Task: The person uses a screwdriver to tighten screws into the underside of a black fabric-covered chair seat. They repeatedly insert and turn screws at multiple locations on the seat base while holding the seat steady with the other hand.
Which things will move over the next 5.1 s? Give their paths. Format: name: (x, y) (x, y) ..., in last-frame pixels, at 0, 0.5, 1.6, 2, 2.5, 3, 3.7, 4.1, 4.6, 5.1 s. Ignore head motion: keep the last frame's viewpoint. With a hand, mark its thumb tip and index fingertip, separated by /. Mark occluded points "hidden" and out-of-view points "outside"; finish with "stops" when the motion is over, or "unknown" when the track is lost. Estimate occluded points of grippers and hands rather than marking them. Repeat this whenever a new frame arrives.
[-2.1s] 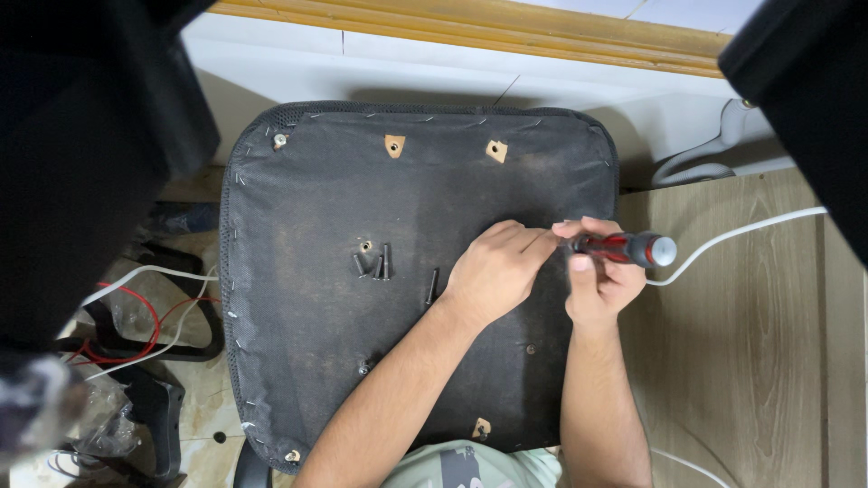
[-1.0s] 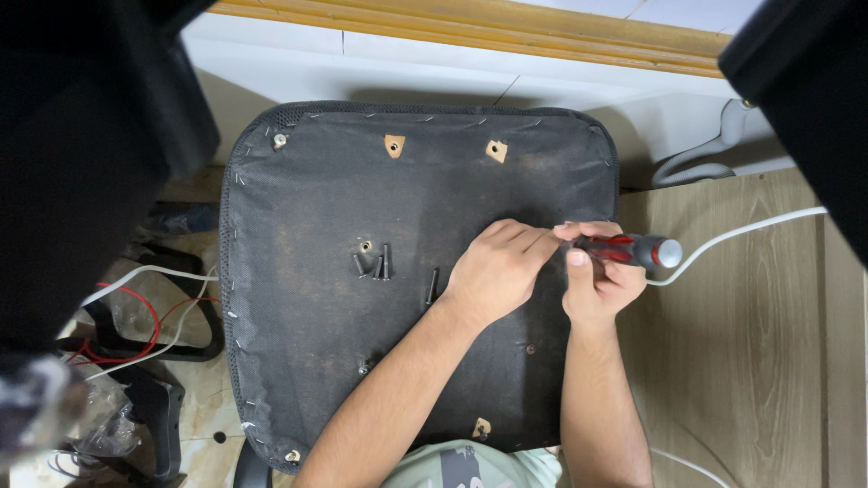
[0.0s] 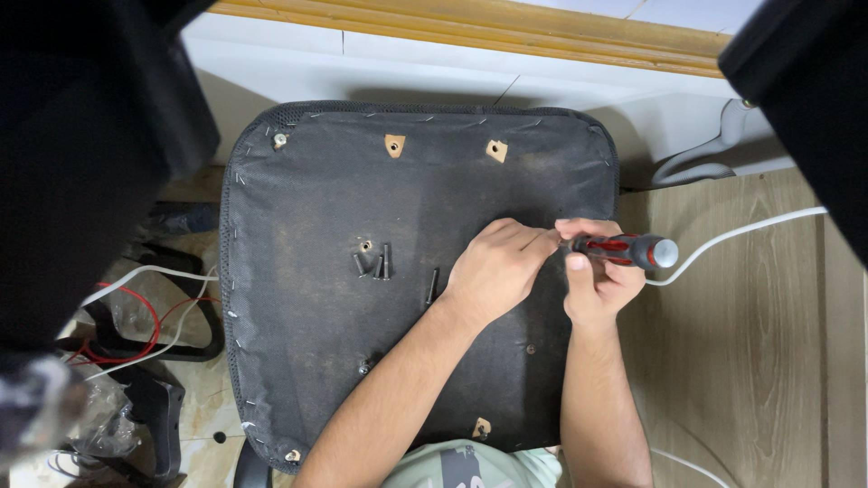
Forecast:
red and black screwdriver: (618, 249) (625, 253) (619, 268) (632, 261) (631, 256) (621, 268) (622, 280) (629, 269) (638, 251) (589, 213)
left hand: (544, 252)/(555, 240) (541, 251)/(555, 238) (535, 252)/(552, 232) (545, 256)/(556, 239) (552, 253)/(557, 237) (543, 255)/(554, 240) (539, 255)/(554, 235) (542, 252)/(556, 237) (541, 245)/(553, 222) (417, 273)/(436, 259)
right hand: (570, 254)/(575, 230) (565, 251)/(586, 230) (560, 251)/(587, 239) (589, 264)/(599, 229) (584, 245)/(596, 234) (582, 264)/(589, 244) (597, 278)/(621, 241) (597, 256)/(617, 244) (680, 263)/(661, 235) (660, 203)/(620, 186)

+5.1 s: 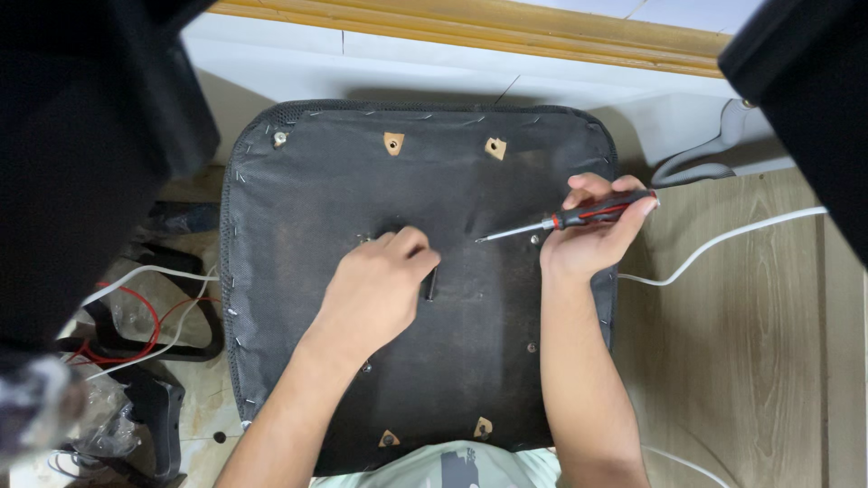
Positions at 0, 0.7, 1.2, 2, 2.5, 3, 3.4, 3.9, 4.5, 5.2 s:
red and black screwdriver: (586, 214) (595, 217) (600, 215) (599, 213) (598, 214) (575, 215) (558, 206) (487, 124) (485, 117) (476, 121)
long black screw: (431, 283) (440, 256) (430, 211) (411, 129) (418, 132) (417, 137) (416, 138) (416, 136) (416, 136) hidden
left hand: (415, 274)/(434, 260) (428, 292)/(442, 270) (460, 264)/(455, 256) (421, 131)/(415, 124) (419, 134)/(415, 120) (420, 140)/(415, 121) (416, 138)/(415, 126) (418, 138)/(417, 124) (417, 138)/(416, 124) (417, 144)/(416, 132)
right hand: (656, 204)/(616, 188) (665, 207)/(627, 191) (669, 205)/(631, 187) (669, 201)/(630, 184) (668, 202)/(628, 185) (594, 201)/(598, 179) (526, 219)/(578, 174) (452, 137)/(513, 79) (447, 132)/(493, 74) (419, 130)/(427, 123)

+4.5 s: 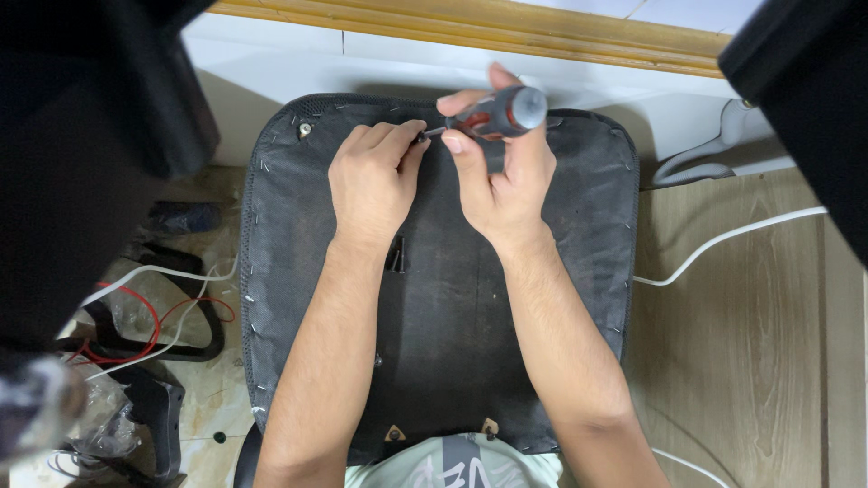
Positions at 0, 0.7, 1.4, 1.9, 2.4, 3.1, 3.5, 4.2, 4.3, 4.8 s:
red and black screwdriver: (486, 117) (478, 121) (472, 169) (495, 142) (470, 148) (470, 138) (474, 118) (469, 131) (465, 124) (452, 119)
left hand: (421, 139)/(420, 125) (420, 145)/(419, 133) (416, 153)/(417, 151) (421, 144)/(423, 145) (419, 146)/(420, 145) (422, 147)/(424, 137) stops
right hand: (449, 131)/(493, 74) (423, 131)/(430, 123) (418, 149)/(418, 128) (423, 133)/(425, 117) (415, 136)/(415, 127) (420, 135)/(418, 123) stops

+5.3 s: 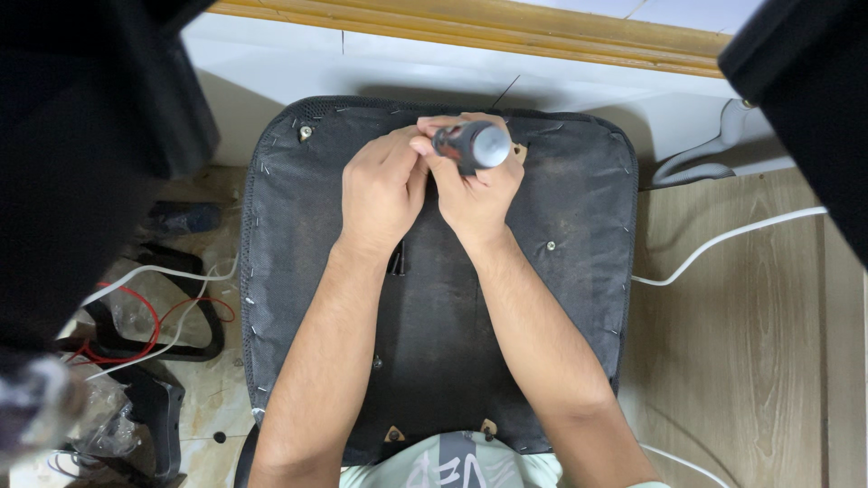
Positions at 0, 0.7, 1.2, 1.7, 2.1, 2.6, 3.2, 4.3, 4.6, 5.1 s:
red and black screwdriver: (465, 144) (464, 135) (468, 126) (470, 129) (473, 130) (472, 122) (472, 116) (462, 122) (474, 126) (457, 117)

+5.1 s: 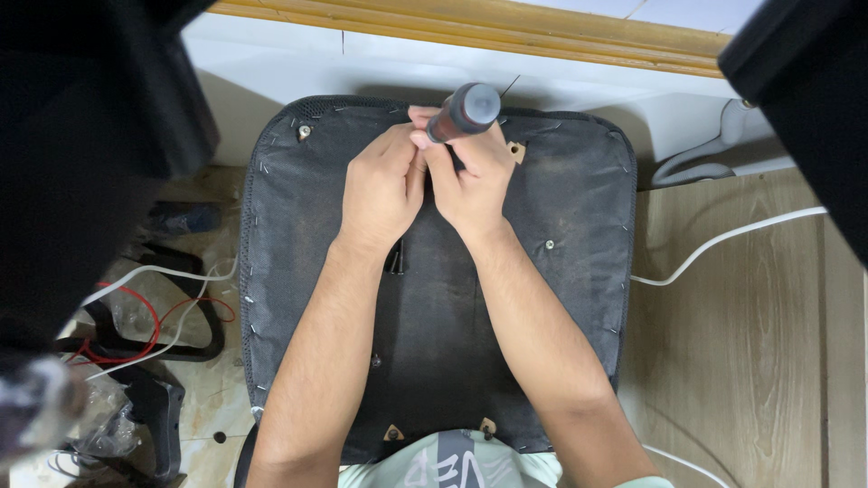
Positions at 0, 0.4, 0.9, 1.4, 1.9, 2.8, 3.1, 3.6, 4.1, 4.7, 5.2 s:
red and black screwdriver: (457, 117) (464, 121) (468, 110) (461, 104) (461, 119) (445, 121) (435, 107) (451, 100) (458, 108) (456, 111) (449, 110)

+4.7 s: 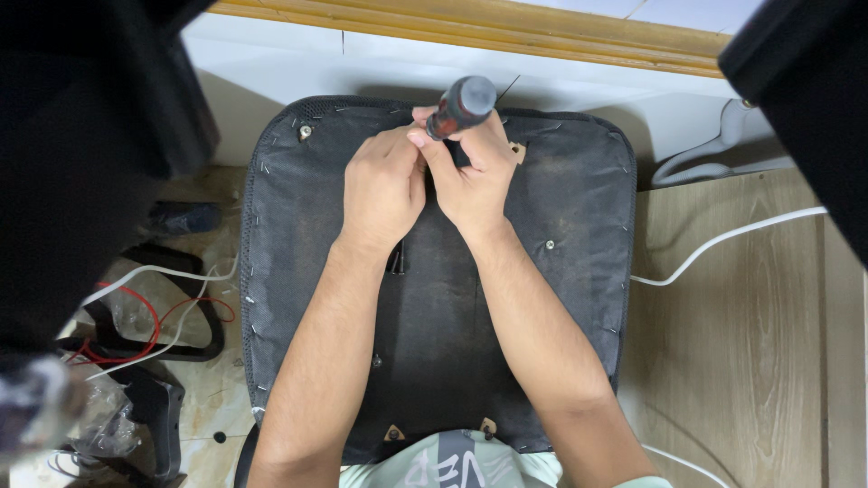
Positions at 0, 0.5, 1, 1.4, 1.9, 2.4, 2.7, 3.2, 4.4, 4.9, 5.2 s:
red and black screwdriver: (456, 111) (449, 110) (457, 114) (447, 109) (463, 124) (468, 109) (471, 107) (460, 111) (470, 103) (488, 97) (462, 79)
left hand: (418, 146)/(425, 137) (420, 143)/(422, 138) (417, 146)/(426, 133) (418, 147)/(425, 138) (420, 143)/(425, 136) (422, 144)/(428, 132) (419, 143)/(426, 131) (418, 143)/(425, 132) (428, 138)/(430, 134) (431, 137)/(426, 120) (425, 130)/(428, 117)

